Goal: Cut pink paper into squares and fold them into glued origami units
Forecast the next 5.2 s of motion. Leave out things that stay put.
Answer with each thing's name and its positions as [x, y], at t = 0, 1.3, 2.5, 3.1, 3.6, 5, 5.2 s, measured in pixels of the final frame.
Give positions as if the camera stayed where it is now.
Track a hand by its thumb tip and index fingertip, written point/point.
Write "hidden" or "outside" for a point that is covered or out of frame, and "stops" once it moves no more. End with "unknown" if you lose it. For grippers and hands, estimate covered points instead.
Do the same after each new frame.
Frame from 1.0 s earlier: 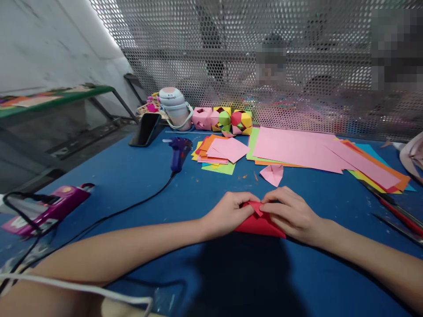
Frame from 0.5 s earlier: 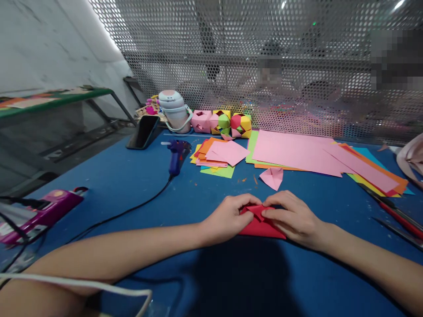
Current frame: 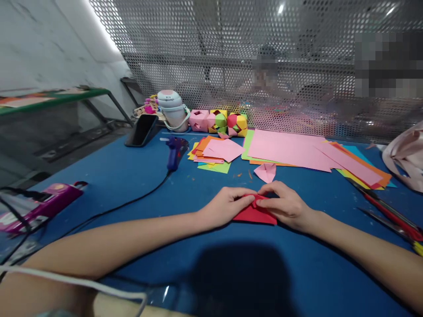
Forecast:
red folded origami paper: [255, 212] [258, 210] [256, 210] [244, 196] [244, 198] [243, 197] [247, 197]
left hand: [255, 198]/[261, 201] [245, 202]/[262, 196] [251, 199]/[260, 197] [245, 182]/[254, 185] [243, 184]/[251, 188] [241, 187]/[239, 191] [243, 186]/[237, 187]
right hand: [263, 207]/[256, 206] [262, 199]/[261, 202] [261, 198]/[258, 202] [253, 185]/[252, 187] [254, 184]/[250, 189] [249, 189]/[249, 181] [255, 183]/[256, 185]

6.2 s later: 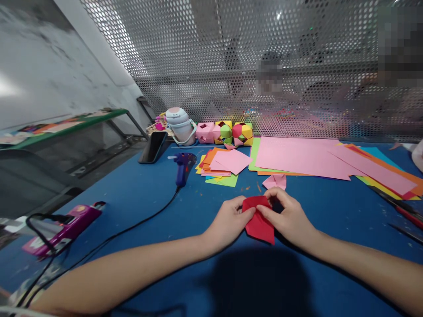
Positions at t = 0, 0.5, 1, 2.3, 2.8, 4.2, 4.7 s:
right hand: [262, 204]/[264, 203] [264, 210]/[261, 214] [260, 211]/[260, 217] [266, 208]/[260, 202] [260, 208]/[249, 207] [258, 212]/[260, 210] [262, 206]/[262, 211]

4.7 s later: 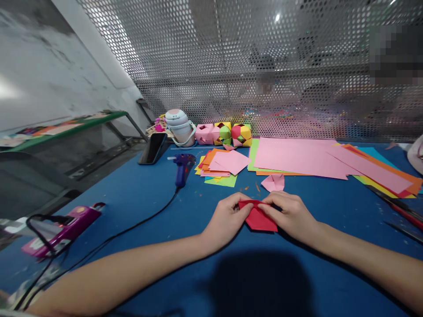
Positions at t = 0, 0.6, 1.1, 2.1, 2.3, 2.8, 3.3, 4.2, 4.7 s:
red folded origami paper: [259, 218] [253, 207] [255, 216] [254, 216] [256, 219] [255, 218] [255, 216] [255, 212] [256, 217]
left hand: [251, 204]/[255, 207] [248, 202]/[245, 205] [255, 209]/[248, 210] [255, 210]/[253, 208] [253, 212]/[255, 209] [255, 204]/[257, 208] [252, 200]/[256, 206] [254, 206]/[257, 202] [254, 209]/[257, 208]
right hand: [260, 206]/[261, 210] [259, 206]/[264, 201] [261, 204]/[264, 204] [259, 205]/[257, 205] [261, 205]/[257, 205] [260, 205]/[257, 207] [260, 204]/[259, 207] [260, 202]/[258, 206] [259, 203]/[258, 210]

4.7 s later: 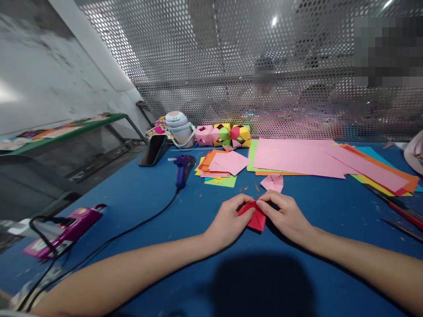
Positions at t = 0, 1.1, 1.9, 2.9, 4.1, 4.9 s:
red folded origami paper: [255, 217] [253, 210] [255, 216] [251, 205] [251, 195] [249, 201]
pink folded origami unit: [272, 182] [272, 182] [272, 182] [272, 185] [253, 206] [252, 211]
left hand: [253, 208]/[257, 208] [252, 201]/[252, 202] [250, 213]/[258, 213] [250, 200]/[250, 196] [255, 203]/[259, 199] [248, 206]/[257, 203]
right hand: [258, 203]/[258, 210] [258, 203]/[255, 202] [256, 210]/[254, 212] [277, 180]/[278, 182] [260, 200]/[265, 207] [257, 202]/[261, 210]

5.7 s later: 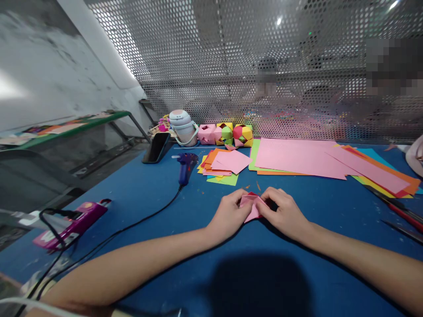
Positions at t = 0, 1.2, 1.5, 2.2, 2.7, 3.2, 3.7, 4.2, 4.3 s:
left hand: [252, 202]/[254, 207] [251, 200]/[249, 196] [250, 199]/[250, 193] [248, 199]/[252, 199] [249, 202]/[256, 203] [250, 202]/[258, 204] [251, 203]/[254, 210] [253, 202]/[253, 212] [254, 204]/[257, 209]
right hand: [258, 201]/[263, 209] [265, 190]/[265, 198] [261, 197]/[264, 204] [262, 196]/[265, 204] [259, 198]/[258, 197] [260, 199]/[263, 205] [260, 202]/[262, 206] [259, 196]/[260, 201] [258, 200]/[259, 202]

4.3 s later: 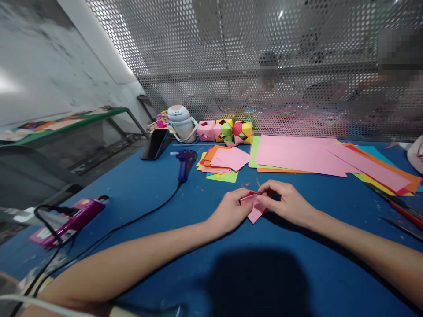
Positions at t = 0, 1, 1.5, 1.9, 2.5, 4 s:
red folded origami paper: [254, 196] [263, 200] [261, 205] [262, 201] [257, 201] [253, 211]
left hand: [254, 201]/[257, 206] [258, 196]/[260, 193] [255, 195]/[259, 201] [250, 185]/[263, 195] [254, 196]/[247, 201] [257, 194]/[265, 194]
right hand: [258, 197]/[259, 199] [263, 194]/[267, 203] [261, 198]/[266, 207] [264, 194]/[269, 202] [268, 184]/[267, 198] [263, 194]/[264, 201]

